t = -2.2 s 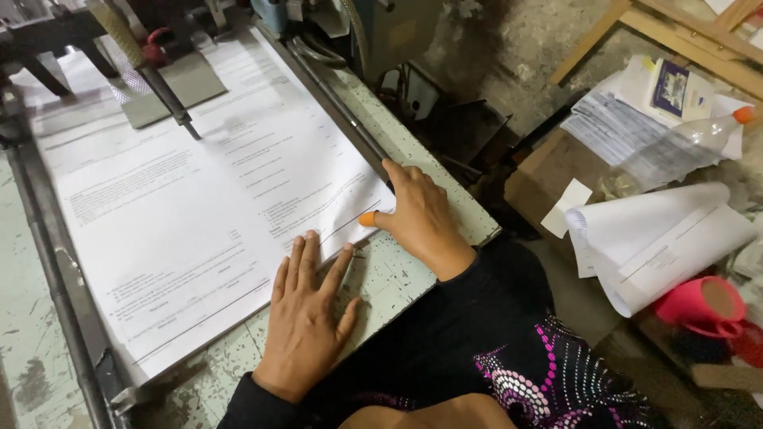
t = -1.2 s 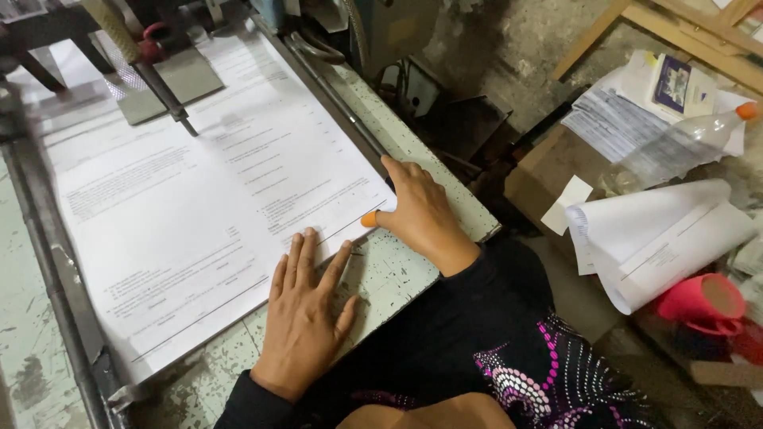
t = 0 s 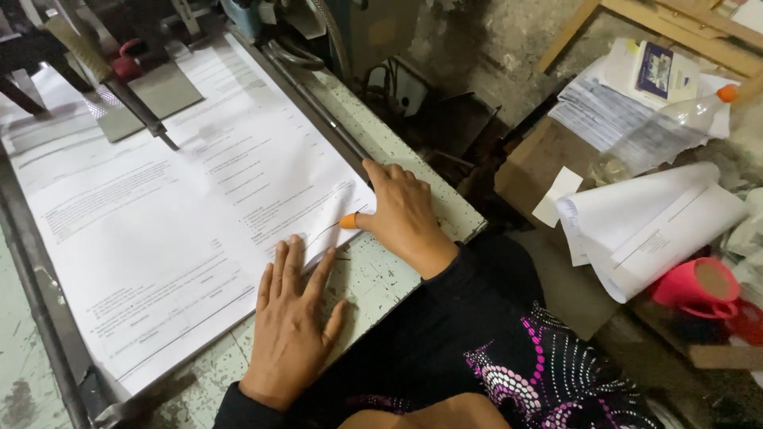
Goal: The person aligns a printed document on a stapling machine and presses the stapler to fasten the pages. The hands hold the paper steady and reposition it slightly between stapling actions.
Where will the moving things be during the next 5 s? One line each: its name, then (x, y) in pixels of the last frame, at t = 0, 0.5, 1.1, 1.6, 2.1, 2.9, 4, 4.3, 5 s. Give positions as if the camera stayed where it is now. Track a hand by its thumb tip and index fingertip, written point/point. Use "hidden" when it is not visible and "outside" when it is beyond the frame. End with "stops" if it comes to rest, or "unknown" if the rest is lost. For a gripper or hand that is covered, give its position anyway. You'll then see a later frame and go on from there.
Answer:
right hand: (343, 223)/(369, 161) (346, 222)/(368, 160) (344, 224)/(368, 160) (349, 224)/(366, 159) (345, 224)/(367, 160) (360, 219)/(366, 161) (351, 222)/(369, 162) (344, 221)/(369, 162) (356, 217)/(368, 161)

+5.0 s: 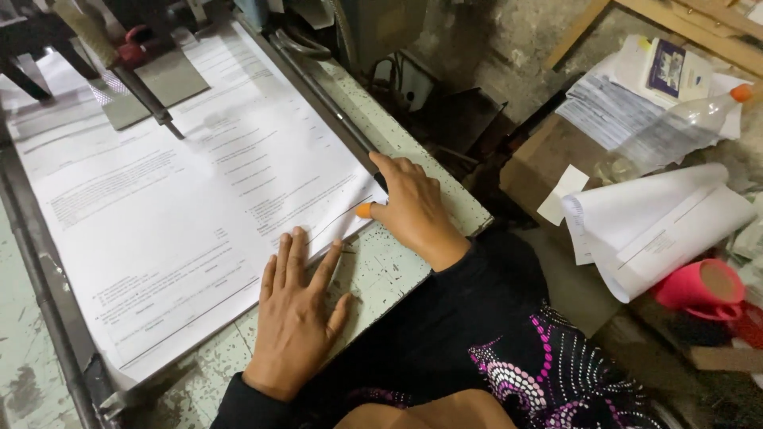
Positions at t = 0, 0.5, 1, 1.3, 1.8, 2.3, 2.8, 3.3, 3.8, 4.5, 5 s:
printed paper sheets: (192, 198) (194, 200) (194, 199) (190, 200) (177, 201) stops
left hand: (350, 293)/(335, 239) (349, 294)/(337, 240) (349, 295)/(337, 240) (348, 296)/(334, 241) (346, 297)/(329, 244) (347, 296)/(329, 244) (348, 299)/(334, 245) (349, 299)/(332, 250) (345, 296)/(321, 246) stops
right hand: (360, 210)/(374, 154) (364, 211)/(373, 154) (366, 211)/(375, 156) (367, 211)/(388, 152) (353, 220)/(386, 152) (346, 219)/(383, 151) (344, 220)/(387, 156) (352, 220)/(376, 159) (348, 216)/(381, 160) (350, 219)/(380, 155) (342, 217)/(381, 155)

